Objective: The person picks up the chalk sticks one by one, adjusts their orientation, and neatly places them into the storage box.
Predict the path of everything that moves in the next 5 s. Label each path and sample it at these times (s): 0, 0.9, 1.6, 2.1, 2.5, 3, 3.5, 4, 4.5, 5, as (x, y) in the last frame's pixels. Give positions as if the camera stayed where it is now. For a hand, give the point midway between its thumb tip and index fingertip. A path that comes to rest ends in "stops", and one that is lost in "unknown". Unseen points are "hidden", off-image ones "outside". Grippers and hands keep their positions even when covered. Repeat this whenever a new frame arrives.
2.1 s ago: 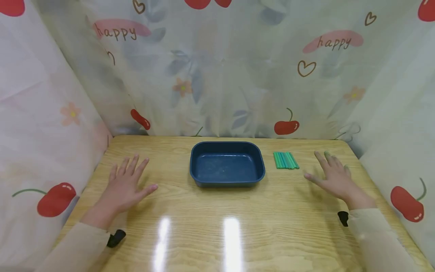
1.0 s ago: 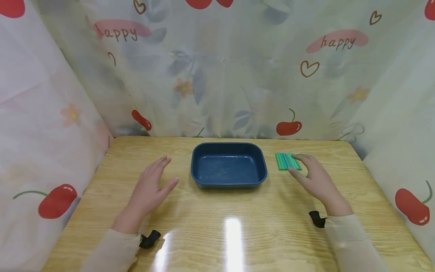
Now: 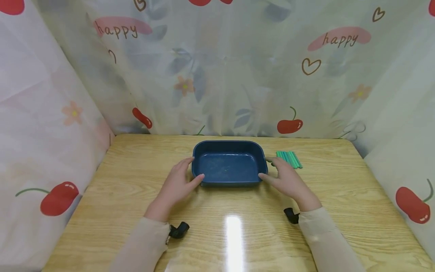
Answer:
right hand: (260, 165) (259, 165) (264, 164) (279, 156) (290, 150) (292, 150) (293, 154) stops

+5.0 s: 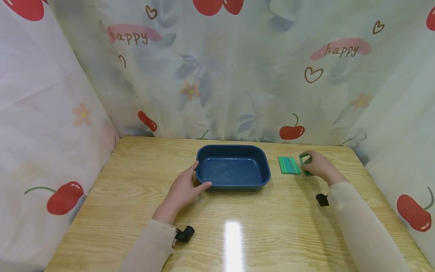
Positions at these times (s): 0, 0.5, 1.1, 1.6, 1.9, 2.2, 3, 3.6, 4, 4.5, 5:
dull green chalk stick: (302, 165) (294, 161) (279, 154) (262, 150) (249, 149) (236, 150) (212, 159) (213, 168) (210, 171) (204, 172) (204, 172)
right hand: (296, 160) (290, 156) (276, 146) (258, 144) (248, 142) (235, 144) (212, 155) (213, 163) (213, 164) (215, 161) (231, 156)

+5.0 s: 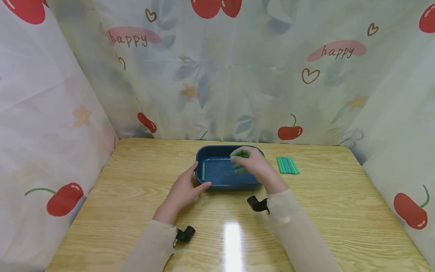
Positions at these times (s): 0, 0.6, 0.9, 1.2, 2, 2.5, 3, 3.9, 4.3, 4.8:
right hand: (230, 156) (253, 156) (268, 153) (279, 152) (294, 151) (291, 152) (290, 155) (291, 159) stops

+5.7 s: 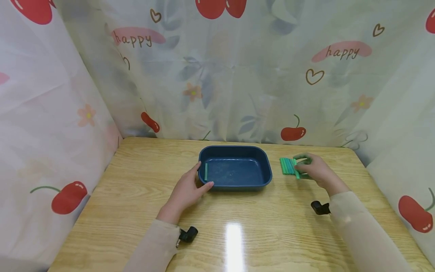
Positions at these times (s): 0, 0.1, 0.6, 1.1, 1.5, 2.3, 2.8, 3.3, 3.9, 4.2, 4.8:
bright green chalk stick: (296, 169) (295, 169) (288, 164) (280, 158) (270, 154) (243, 153) (228, 156) (219, 163) (215, 169) (214, 170) (209, 171)
right hand: (291, 161) (290, 160) (283, 155) (275, 150) (265, 145) (240, 145) (227, 148) (218, 157) (214, 162) stops

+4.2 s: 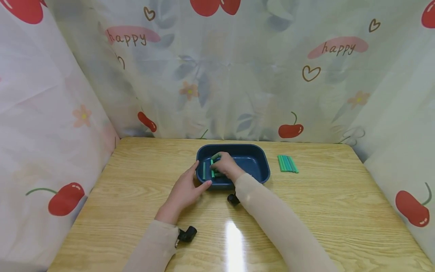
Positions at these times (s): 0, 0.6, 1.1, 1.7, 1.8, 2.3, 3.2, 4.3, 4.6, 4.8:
right hand: (212, 162) (211, 161) (214, 158) (221, 156) (223, 156) (231, 155) (259, 155) (283, 156) (287, 156) (289, 156)

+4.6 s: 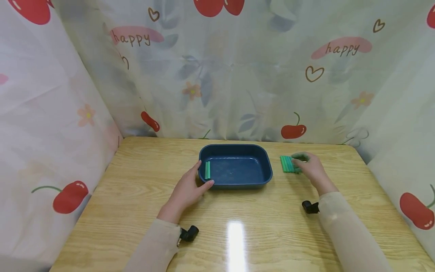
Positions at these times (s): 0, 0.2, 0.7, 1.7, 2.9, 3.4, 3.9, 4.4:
bright green chalk stick: (297, 165) (297, 165) (297, 165) (297, 165) (299, 167) (299, 167) (297, 164) (291, 158)

